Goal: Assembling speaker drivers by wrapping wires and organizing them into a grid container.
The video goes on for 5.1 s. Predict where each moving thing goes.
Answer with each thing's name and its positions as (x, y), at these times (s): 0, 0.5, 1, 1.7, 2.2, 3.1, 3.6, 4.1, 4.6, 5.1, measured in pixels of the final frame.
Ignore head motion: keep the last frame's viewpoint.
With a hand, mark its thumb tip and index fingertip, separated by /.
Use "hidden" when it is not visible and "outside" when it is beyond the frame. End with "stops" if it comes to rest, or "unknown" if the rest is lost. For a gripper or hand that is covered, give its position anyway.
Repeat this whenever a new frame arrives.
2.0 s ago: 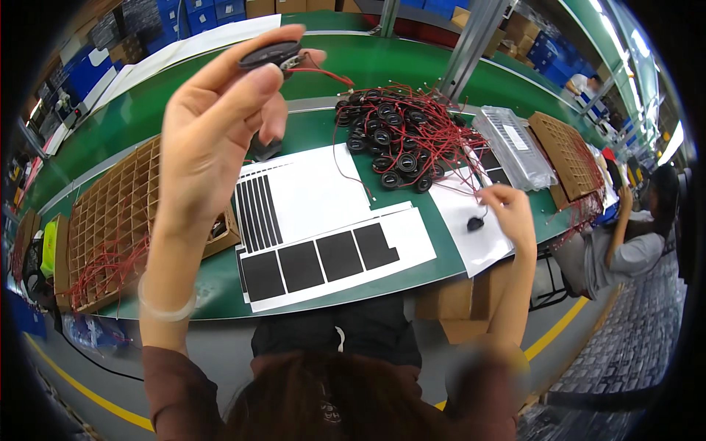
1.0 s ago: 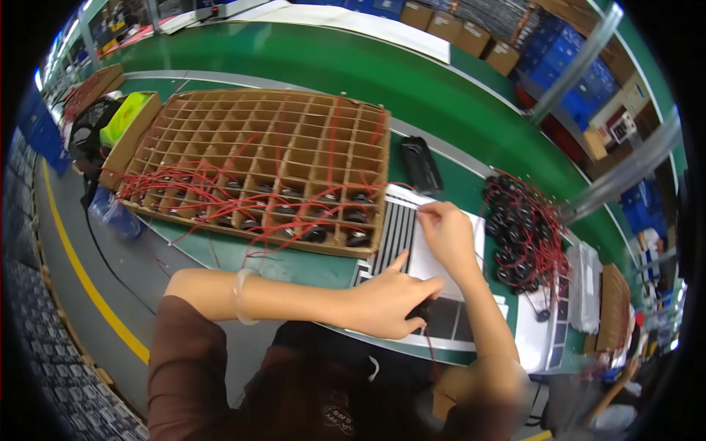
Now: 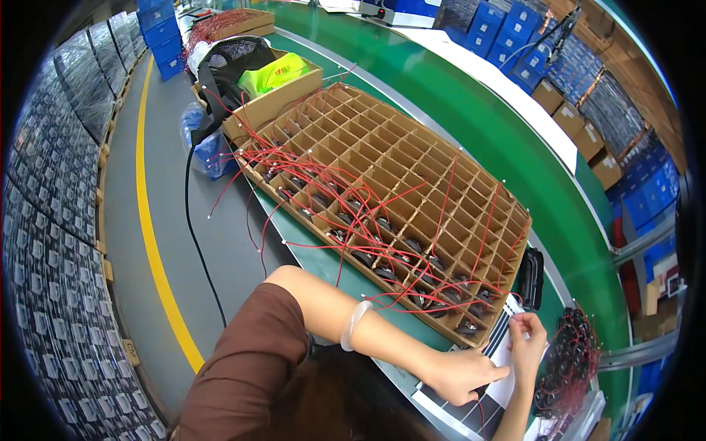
round black speaker driver with red wire: (479, 386) (481, 376) (474, 377) (548, 410) (579, 381) (566, 358) (567, 354) (584, 359) stops
long black adhesive foam strip: (501, 334) (503, 334) (533, 384) (582, 387) (608, 380) (597, 370) (606, 368) (613, 368) (596, 380) (593, 376)
left hand: (470, 392)/(492, 375) (474, 382)/(488, 364) (466, 385)/(485, 365) (525, 426)/(561, 398) (559, 402)/(591, 366) (550, 383)/(582, 340) (547, 376)/(584, 336) (578, 366)/(591, 327) (573, 356)/(581, 332) (567, 363)/(582, 338)
right hand: (514, 321)/(516, 322) (511, 321)/(513, 322) (575, 381)/(576, 381) (566, 384)/(585, 379) (588, 373)/(587, 355) (549, 395)/(588, 367) (553, 391)/(596, 361) (579, 387)/(603, 360) (575, 390)/(584, 381) (575, 388)/(583, 381)

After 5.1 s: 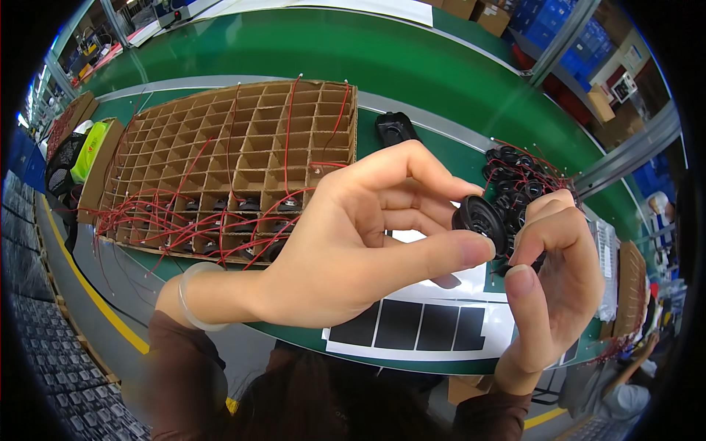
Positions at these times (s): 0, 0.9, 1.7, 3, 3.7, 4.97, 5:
round black speaker driver with red wire: (480, 227) (483, 229) (478, 226) (467, 203) (467, 197) (465, 197) (461, 198)
long black adhesive foam strip: (515, 265) (508, 258) (503, 253) (503, 236) (492, 231) (498, 214) (493, 215)
left hand: (454, 249)/(467, 190) (458, 256)/(465, 191) (455, 260)/(463, 193) (458, 225)/(465, 172) (457, 217)/(469, 165) (459, 203)/(465, 179) (460, 214)/(464, 180)
right hand: (505, 284)/(524, 260) (497, 281)/(523, 255) (496, 276)/(520, 252) (496, 249)/(518, 225) (513, 237)/(528, 227) (478, 230)/(504, 210) (476, 229)/(503, 210)

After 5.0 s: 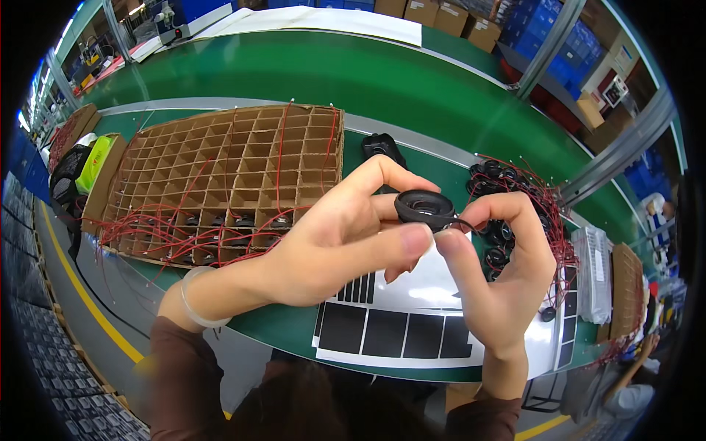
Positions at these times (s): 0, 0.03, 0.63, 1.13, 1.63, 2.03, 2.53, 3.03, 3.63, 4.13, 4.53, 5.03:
round black speaker driver with red wire: (425, 208) (421, 209) (414, 181) (409, 185) (420, 213) (431, 259) (433, 239) (427, 216) (439, 255) (425, 230) (410, 202) (411, 185)
long black adhesive foam strip: (460, 223) (456, 224) (443, 260) (453, 232) (461, 252) (469, 277) (473, 256) (461, 256) (477, 273) (473, 262) (448, 229) (455, 235)
left hand: (413, 213)/(430, 193) (415, 223)/(428, 194) (410, 213)/(417, 154) (397, 212)/(409, 154) (411, 234)/(430, 185) (423, 286)/(449, 238) (409, 222)/(436, 211) (406, 206)/(437, 185) (413, 235)/(448, 234) (413, 284)/(425, 189) (411, 243)/(406, 146) (395, 216)/(409, 145)
right hand: (445, 239)/(468, 219) (443, 238)/(468, 219) (422, 270)/(468, 219) (491, 244)/(501, 239) (490, 256)/(511, 243) (486, 266)/(509, 249) (469, 266)/(493, 244) (464, 268)/(492, 250) (456, 271)/(481, 252) (434, 260)/(463, 247) (456, 237)/(481, 201) (458, 257)/(497, 243)

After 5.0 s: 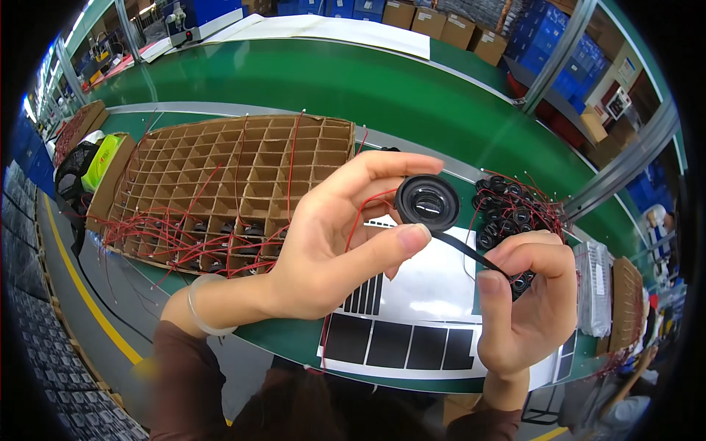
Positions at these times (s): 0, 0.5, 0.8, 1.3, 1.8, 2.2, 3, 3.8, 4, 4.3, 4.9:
round black speaker driver with red wire: (427, 203) (428, 215) (441, 244) (447, 278) (453, 291) (446, 263) (447, 292) (438, 250) (447, 255) (457, 276) (459, 270)
long black adhesive foam strip: (467, 251) (453, 264) (481, 273) (484, 289) (490, 288) (486, 286) (485, 299) (478, 252) hidden hidden hidden
left hand: (413, 232)/(425, 164) (421, 235)/(432, 181) (439, 266)/(444, 210) (446, 313)/(461, 231) (425, 336)/(455, 243) (434, 286)/(444, 203) (428, 315)/(453, 236) (408, 281)/(409, 178) (410, 292)/(421, 192) (415, 312)/(439, 225) (414, 309)/(442, 225)
right hand: (467, 272)/(505, 259) (485, 293)/(503, 279) (483, 270)/(509, 259) (478, 278)/(502, 266) (475, 282)/(503, 272) (473, 286)/(508, 267) (468, 297)/(495, 287) (443, 293)/(479, 244) (438, 302)/(481, 253) (433, 302)/(481, 241) (426, 310)/(470, 224)

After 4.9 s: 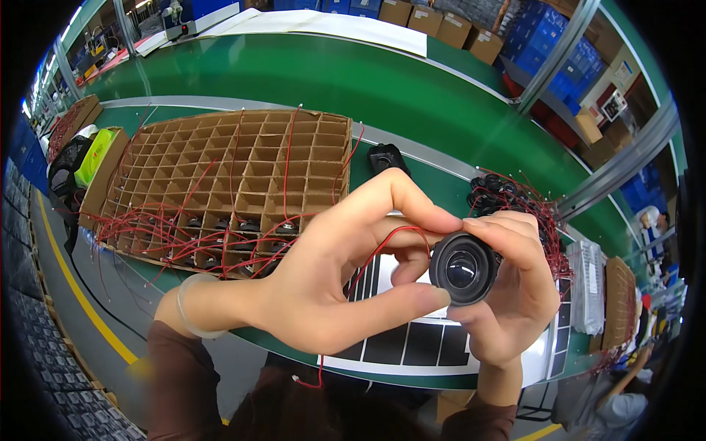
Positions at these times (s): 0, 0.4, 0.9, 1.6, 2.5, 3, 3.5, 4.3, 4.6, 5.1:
round black speaker driver with red wire: (463, 268) (452, 286) (462, 266) (461, 276) (458, 299) (454, 302) (432, 306) (464, 280) (466, 308) (462, 309)
left hand: (418, 307)/(447, 224) (426, 292)/(432, 218) (423, 316)/(448, 219) (414, 312)/(440, 234) (417, 294)/(427, 247) (420, 285)/(424, 257) (423, 286)/(409, 256) (431, 313)/(447, 214) (434, 350)/(457, 241) (430, 339)/(452, 241)
right hand: (430, 308)/(475, 223) (428, 312)/(459, 250) (484, 290)/(479, 223) (432, 320)/(464, 232) (426, 336)/(465, 252) (439, 341)/(479, 270) (420, 319)/(449, 279) (494, 288)/(476, 248) (520, 277)/(485, 270) (494, 270)/(471, 273)

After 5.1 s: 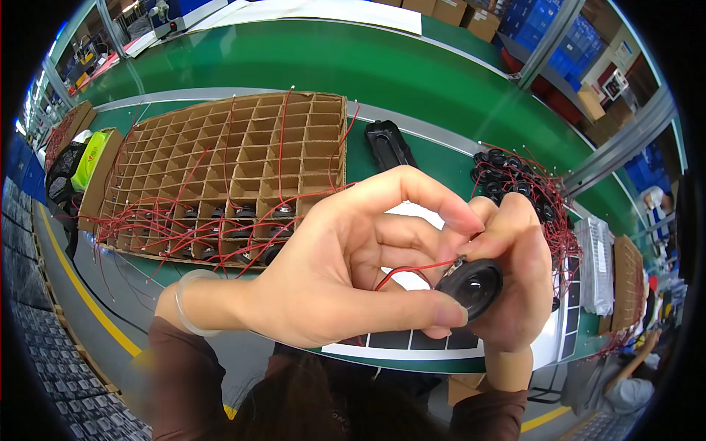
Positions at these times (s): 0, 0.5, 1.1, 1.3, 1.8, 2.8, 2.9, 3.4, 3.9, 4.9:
round black speaker driver with red wire: (470, 290) (470, 272) (454, 243) (451, 289) (437, 324) (433, 328) (445, 326) (443, 254) (452, 261) (454, 275)
small black adhesive foam pad: hidden hidden (479, 340) (479, 340) (479, 340) (500, 327) (512, 322) (507, 313) (489, 286) hidden
left hand: (435, 325)/(456, 215) (440, 312)/(464, 188) (447, 294)/(467, 190) (439, 322)/(467, 258) (432, 335)/(443, 322) (429, 336)/(441, 322) (442, 323)/(449, 315) (424, 231)/(458, 259) (437, 237)/(464, 269) (443, 265)/(453, 268)
right hand: (505, 246)/(479, 250) (562, 224)/(470, 236) (641, 162)/(563, 104) (604, 215)/(591, 180) (482, 342)/(484, 334) (499, 329)/(500, 326) (510, 321)/(512, 318) (641, 310)/(651, 284) (490, 276)/(497, 267) unknown

